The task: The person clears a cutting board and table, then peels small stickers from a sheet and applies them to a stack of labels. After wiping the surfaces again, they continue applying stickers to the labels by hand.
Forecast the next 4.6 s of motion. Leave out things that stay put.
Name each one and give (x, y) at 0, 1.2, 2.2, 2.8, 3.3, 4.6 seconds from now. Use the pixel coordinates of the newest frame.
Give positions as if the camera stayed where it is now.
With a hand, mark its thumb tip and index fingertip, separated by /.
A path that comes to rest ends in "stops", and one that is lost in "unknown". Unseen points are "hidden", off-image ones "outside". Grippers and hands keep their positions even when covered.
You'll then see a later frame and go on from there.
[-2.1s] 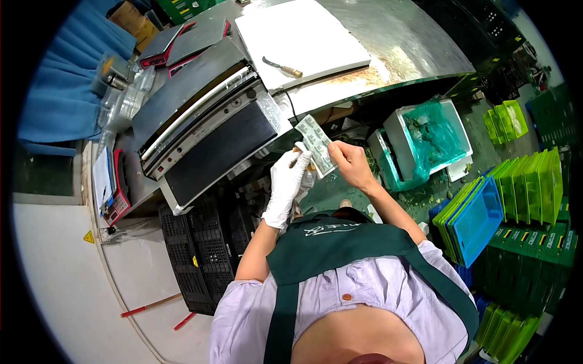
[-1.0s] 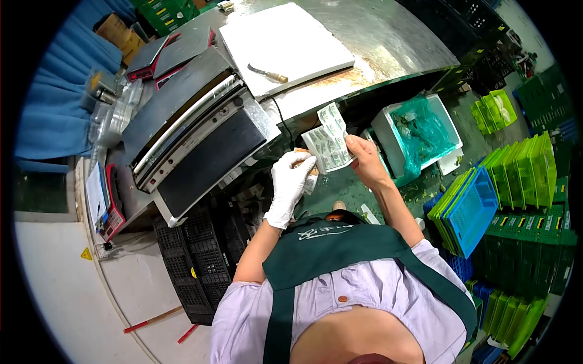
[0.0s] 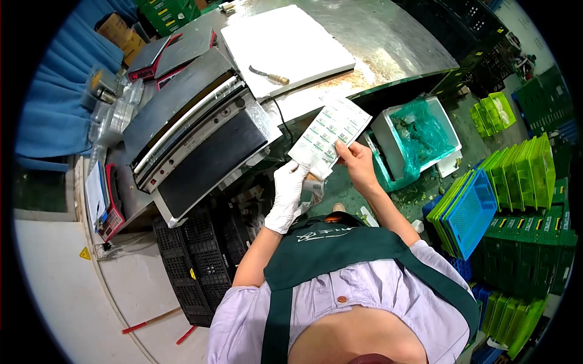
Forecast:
sheet of small green and white stickers: (330, 137) (336, 149) (307, 159) (312, 156) (315, 155) (320, 181)
strip of orange and white product labels: (313, 185) (278, 157) (286, 203) (288, 195) (285, 206) (268, 235)
left hand: (307, 160)/(310, 164) (271, 153)/(272, 142) (267, 148)/(271, 147) (265, 146)/(272, 144) (267, 150)/(272, 148) (288, 170)/(288, 166)
right hand: (337, 145)/(331, 142) (345, 139)/(337, 138) (343, 150)/(342, 134) (350, 143)/(351, 140) (359, 135)/(362, 140) (330, 167)/(336, 153)

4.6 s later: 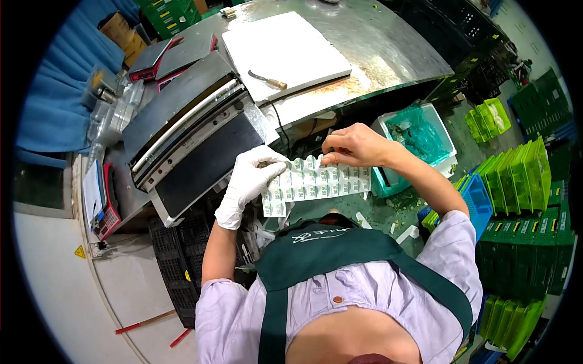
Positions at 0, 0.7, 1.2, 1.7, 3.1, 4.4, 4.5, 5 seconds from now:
sheet of small green and white stickers: (316, 180) (303, 189) (299, 333) (294, 360) stops
strip of orange and white product labels: (264, 232) (255, 236) (217, 241) (231, 230) (265, 171) stops
left hand: (284, 168)/(285, 165) (253, 177)/(256, 173) (204, 310)/(207, 321) (204, 218)/(199, 220) (252, 161)/(258, 159) (262, 168)/(270, 165) (262, 169)/(270, 165) (255, 169)/(261, 165)
right hand: (326, 165)/(332, 153) (367, 116)/(368, 126) (336, 169)/(341, 176) (310, 166)/(315, 175) (268, 172)/(291, 175) (282, 184)/(286, 183) (281, 183)/(285, 180) (288, 184)/(293, 185)

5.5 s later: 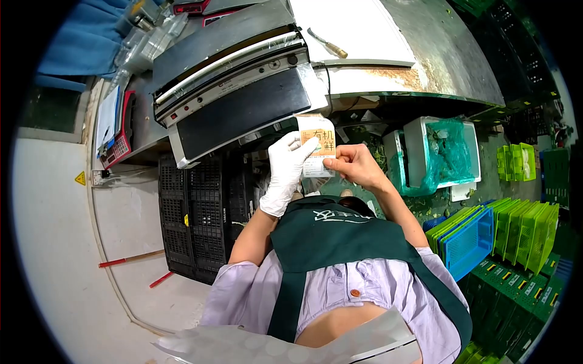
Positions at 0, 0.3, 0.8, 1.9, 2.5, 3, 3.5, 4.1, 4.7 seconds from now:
strip of orange and white product labels: (318, 148) (326, 138) (308, 135) (324, 150) (323, 153) (322, 161) (325, 169) (315, 179) (324, 188)
left hand: (317, 141)/(314, 134) (314, 156)/(321, 155) (302, 139)/(306, 137) (317, 156)/(318, 146) (322, 159)/(314, 138) (316, 164)/(312, 139) (321, 170)/(315, 142) (304, 180)/(317, 153) (313, 185)/(338, 159)
right hand: (326, 163)/(330, 168) (331, 147)/(333, 154) (331, 153)/(333, 144) (328, 154)/(332, 155) (330, 157)/(332, 149) (345, 157)/(343, 150) (337, 167)/(337, 162) (359, 154)/(355, 148) (353, 184)/(335, 179)

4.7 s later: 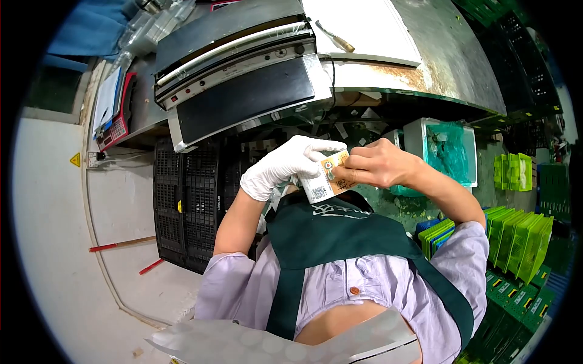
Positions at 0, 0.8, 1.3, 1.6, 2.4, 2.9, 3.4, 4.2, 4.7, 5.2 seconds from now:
strip of orange and white product labels: (325, 177) (317, 133) (316, 126) (316, 127) (317, 126) (314, 124) (321, 132) (325, 140) (306, 126) (301, 126)
left hand: (315, 173)/(341, 149) (306, 122)/(300, 109) (313, 126)/(292, 105) (313, 124)/(296, 104) (308, 117)/(295, 99) (303, 108)/(292, 96) (311, 133)/(309, 121) (318, 137)/(317, 125) (296, 114)/(299, 111) (290, 108)/(300, 106)
right hand: (355, 174)/(338, 168) (358, 127)/(348, 144) (346, 141)/(347, 127) (335, 140)/(340, 118) (348, 132)/(351, 106) (330, 154)/(329, 143) (338, 130)/(341, 118) (343, 119)/(345, 101) (346, 134)/(348, 120) (324, 158)/(323, 129)

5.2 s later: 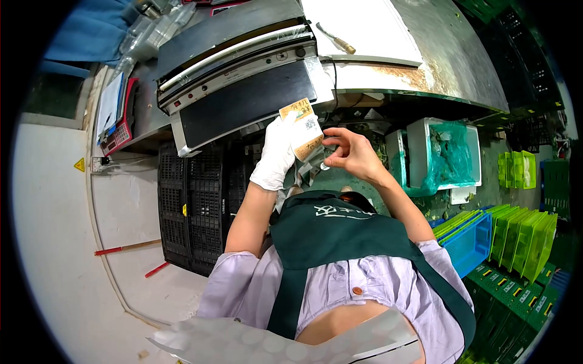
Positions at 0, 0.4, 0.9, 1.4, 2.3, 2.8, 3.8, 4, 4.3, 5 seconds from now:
sheet of small green and white stickers: (291, 349) (291, 349) (291, 349) (291, 349) (291, 349) (291, 349) (343, 137) (344, 131) (343, 141) (344, 142)
strip of orange and white product labels: (303, 129) (313, 137) (315, 136) (313, 136) (289, 123) (189, 129) (302, 105) (304, 104) (320, 111) (323, 109)
left hand: (292, 112)/(302, 110) (286, 112)/(312, 114) (299, 122)/(307, 115) (294, 123)/(302, 119) (284, 134)/(286, 124) (185, 152)/(175, 135) (301, 133)/(297, 112) (306, 133)/(302, 116) (323, 138)/(325, 125) (320, 131)/(322, 122)
right hand: (327, 161)/(325, 132) (330, 153)/(328, 133) (325, 133)/(332, 108) (347, 116)/(351, 105) (373, 165)/(382, 175) (403, 161)/(401, 159) (406, 118)/(402, 109) (411, 112)/(410, 97) (367, 137)/(370, 109) (363, 136)/(370, 129)

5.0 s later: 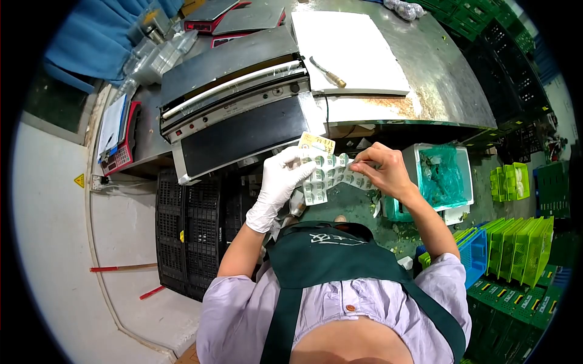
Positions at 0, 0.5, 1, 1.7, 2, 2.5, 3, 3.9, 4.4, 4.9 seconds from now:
sheet of small green and white stickers: (335, 174) (335, 171) (337, 177) (354, 199) (351, 200) (348, 186) (385, 339) (360, 341) stops
strip of orange and white product labels: (316, 144) (313, 141) (318, 142) (332, 153) (333, 155) (329, 157) (269, 239) (299, 151) (301, 152) (325, 169)
left hand: (313, 165)/(315, 156) (312, 159)/(309, 152) (311, 155)/(309, 155) (331, 168)/(330, 166) (333, 167)/(329, 169) (317, 167)/(314, 169) (292, 286)/(304, 266) (291, 151)/(282, 126) (295, 154)/(288, 130) (315, 170)/(318, 155)
right hand: (352, 167)/(359, 161) (353, 169)/(358, 163) (355, 176)/(358, 163) (338, 162)/(343, 161) (340, 163)/(345, 163) (405, 135)/(400, 142) (418, 159)/(413, 167) (324, 182)/(324, 183) (320, 180)/(339, 182) (336, 164)/(344, 176)

